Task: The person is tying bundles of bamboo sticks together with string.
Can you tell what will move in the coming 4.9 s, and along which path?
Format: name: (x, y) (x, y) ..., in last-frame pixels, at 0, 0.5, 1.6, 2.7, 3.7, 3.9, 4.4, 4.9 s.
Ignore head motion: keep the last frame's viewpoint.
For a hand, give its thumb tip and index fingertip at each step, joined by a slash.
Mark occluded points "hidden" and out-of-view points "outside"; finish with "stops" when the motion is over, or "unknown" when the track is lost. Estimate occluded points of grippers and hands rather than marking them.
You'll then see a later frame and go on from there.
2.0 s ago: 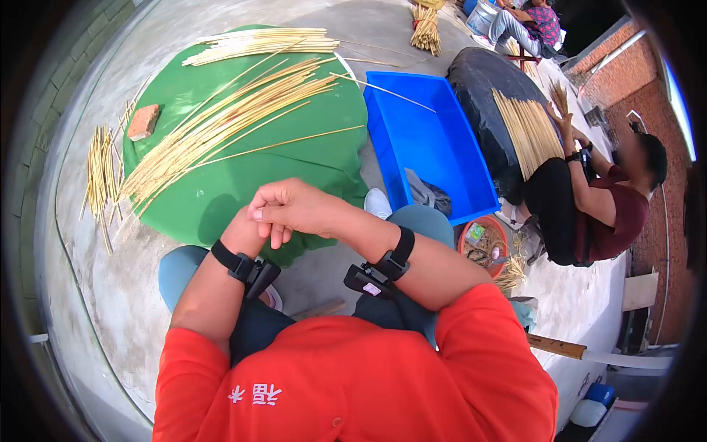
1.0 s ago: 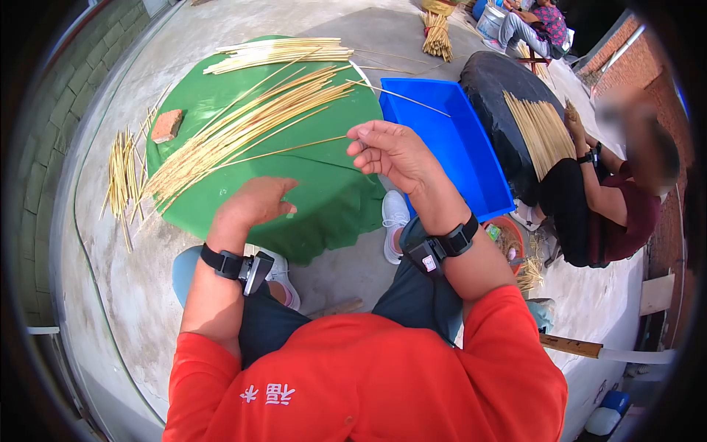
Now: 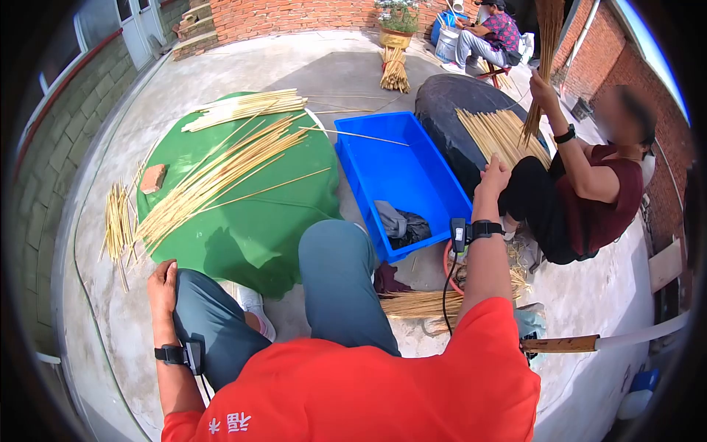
long bundle of straw-colored sticks: (545, 64) (509, 119) (260, 180) (280, 156) (266, 169) (267, 169) (261, 174) (260, 174)
thin pale string: hidden (471, 214) hidden (255, 208) (263, 215) (261, 214) (248, 213) (253, 214)
left hand: (168, 272)/(168, 269) (170, 269)/(169, 266) (219, 231)/(206, 175) (243, 218)/(247, 199) (244, 206)/(234, 188) (242, 202)/(236, 189) (230, 199)/(237, 196) (232, 201)/(232, 189)
right hand: (490, 156)/(495, 166) (511, 151)/(549, 142) (271, 174)/(268, 168) (255, 159)/(249, 148) (257, 151)/(258, 149) (258, 153)/(257, 150) (253, 158)/(248, 149) (250, 162)/(253, 155)

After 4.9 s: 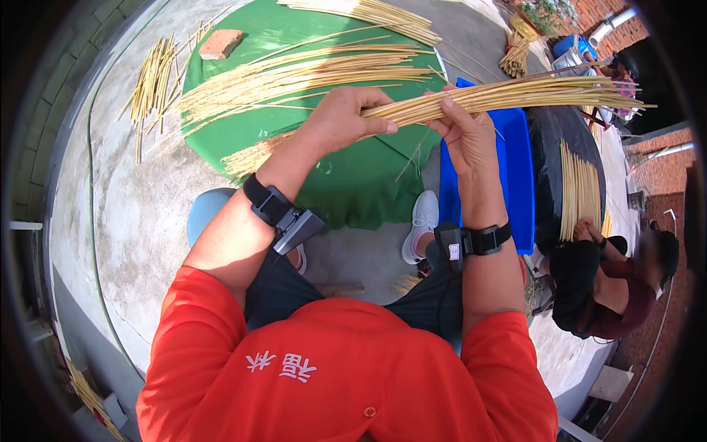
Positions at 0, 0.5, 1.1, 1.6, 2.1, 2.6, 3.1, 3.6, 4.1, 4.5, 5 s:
long bundle of straw-colored sticks: (429, 107) (423, 110) (430, 108) (430, 108) (422, 113) (418, 107) (424, 111) (400, 91) (356, 82) (316, 66) (338, 77)
thin pale string: (411, 159) (414, 160) (413, 157) (418, 162) (410, 162) (410, 159) (406, 157) (409, 163) (395, 162) (383, 161) (395, 177)
left hand: (392, 127)/(392, 109) (382, 112)/(390, 108) (386, 117)/(390, 112) (373, 133)/(378, 103) (378, 140)/(385, 108) (371, 139)/(371, 114) (372, 143)/(378, 120) (348, 87)/(351, 52) (293, 41)/(315, 45) (290, 37)/(298, 39) (315, 41)/(338, 29)
right hand: (446, 96)/(442, 84) (443, 96)/(441, 91) (439, 97)/(445, 89) (453, 94)/(462, 91) (455, 93)/(455, 90) (454, 91)/(449, 86) (448, 97)/(440, 85) (484, 93)/(472, 90) (416, 93)/(403, 80) (394, 145)/(411, 119) (387, 151)/(394, 114)

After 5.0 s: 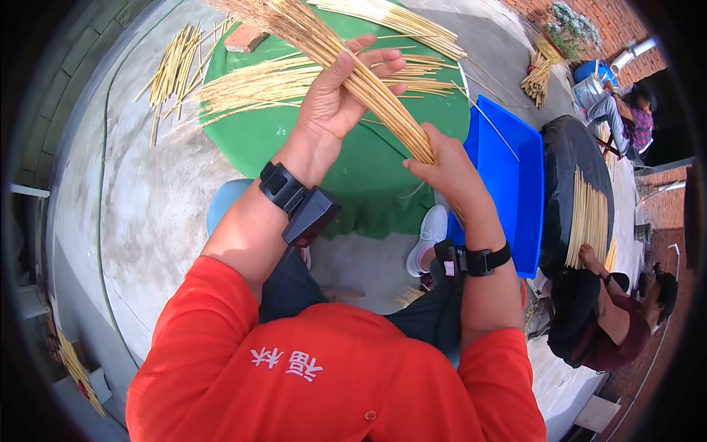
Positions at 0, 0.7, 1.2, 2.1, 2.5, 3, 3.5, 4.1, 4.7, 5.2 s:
long bundle of straw-colored sticks: (365, 86) (339, 90) (352, 102) (350, 104) (365, 96) (356, 90) (365, 99) (362, 90) (342, 74) (338, 85)
thin pale string: (411, 192) (400, 190) (403, 193) (409, 199) (411, 189) (406, 174) (405, 175) (405, 129) (406, 99) (404, 98)
left hand: (345, 47)/(369, 37) (334, 49)/(335, 39) (334, 55)/(342, 38) (328, 58)/(348, 32) (319, 49)/(354, 28) (356, 70)/(367, 69) (355, 67)/(367, 68) (361, 68)/(365, 60) (340, 48)/(337, 37) (317, 40)/(330, 43)
right hand: (405, 165)/(415, 128) (402, 156)/(409, 132) (384, 156)/(406, 112) (390, 145)/(386, 135) (391, 133)/(390, 133) (400, 136)/(409, 102) (431, 124)/(426, 107) (418, 102)/(417, 104) (428, 111)/(421, 107) (425, 110)/(419, 97)

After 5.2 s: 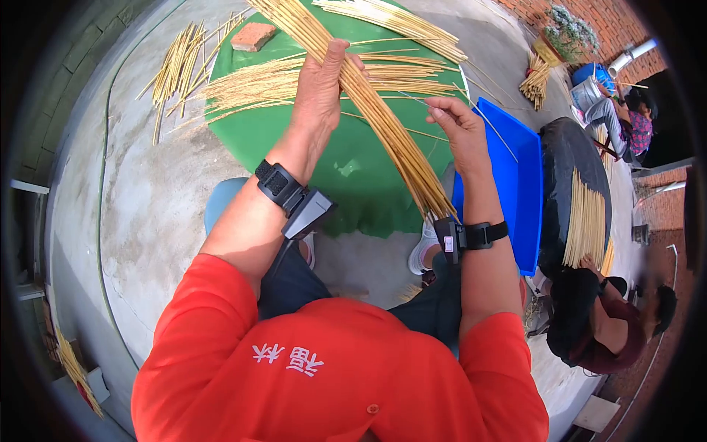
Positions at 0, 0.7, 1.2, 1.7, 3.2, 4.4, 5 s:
long bundle of straw-colored sticks: (353, 84) (324, 112) (297, 125) (289, 114) (350, 102) (466, 132) (481, 139)
thin pale string: (413, 98) (376, 130) (353, 151) (365, 133) (423, 106) (479, 178) (479, 197)
left hand: (336, 40)/(346, 43) (287, 49)/(299, 64) (253, 49)/(269, 68) (253, 43)/(269, 60) (336, 43)/(373, 82) (462, 101)/(473, 135) (490, 150)/(483, 131)
right hand: (433, 110)/(427, 97) (421, 170)/(423, 167) (401, 194)/(407, 191) (388, 176)/(392, 176) (456, 98)/(461, 102) (501, 122)/(498, 127) (502, 122)/(506, 132)

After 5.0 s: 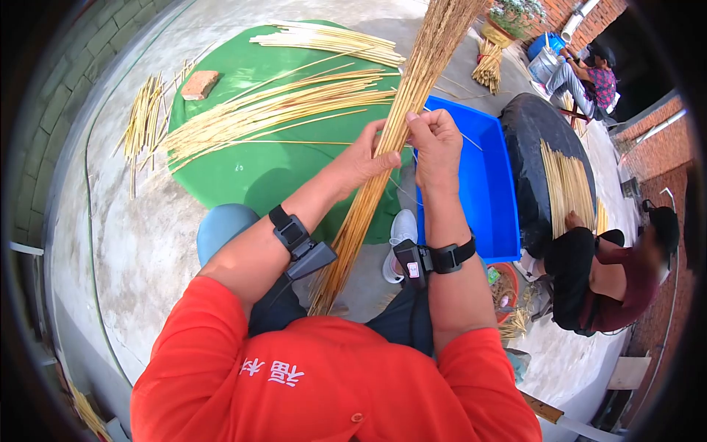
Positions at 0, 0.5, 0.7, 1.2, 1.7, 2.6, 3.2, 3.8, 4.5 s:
long bundle of straw-colored sticks: (392, 135) (380, 137) (382, 135) (343, 133) (335, 139) (331, 141) (349, 140) (334, 142) (335, 141)
thin pale string: (404, 192) (393, 185) (395, 186) (386, 164) (351, 142) (346, 145) (353, 147) (369, 149) (347, 145)
left hand: (397, 142)/(398, 126) (386, 181)/(378, 164) (389, 182)/(380, 168) (358, 159)/(360, 138) (344, 145)/(352, 134) (342, 148)/(346, 136) (356, 150)/(357, 144) (347, 141)/(353, 135) (343, 141)/(352, 134)
right hand: (410, 111)/(418, 120) (398, 106)/(406, 114) (395, 106)/(403, 115) (396, 111)/(400, 116) (354, 144)/(360, 143) (351, 143)/(353, 142) (353, 128)/(354, 128) (395, 116)/(398, 113) (356, 143)/(362, 144)

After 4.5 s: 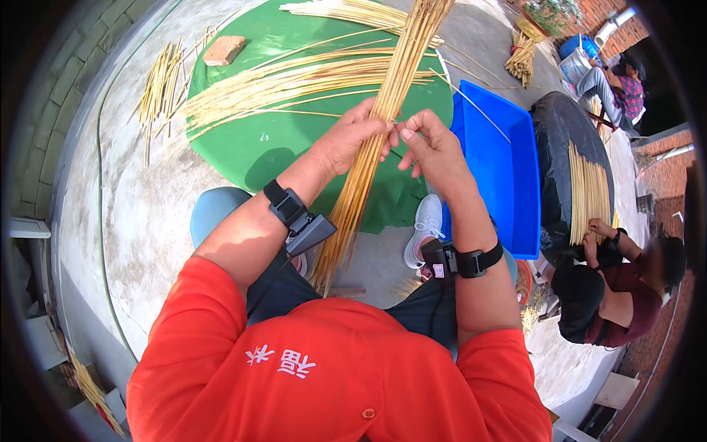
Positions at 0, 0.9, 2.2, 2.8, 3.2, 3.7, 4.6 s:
thin pale string: (397, 125) (401, 122) (434, 133) (410, 127) (393, 131) (391, 133) (404, 140)
left hand: (393, 121)/(400, 113) (387, 119)/(398, 110) (382, 113)/(390, 121) (389, 120)/(388, 126) (382, 113)/(380, 119) (379, 111)/(378, 117) (385, 117)/(384, 121)
right hand: (407, 125)/(412, 127) (410, 123)/(413, 125) (377, 139)/(383, 134) (425, 124)/(429, 122) (405, 135)/(404, 127) stops

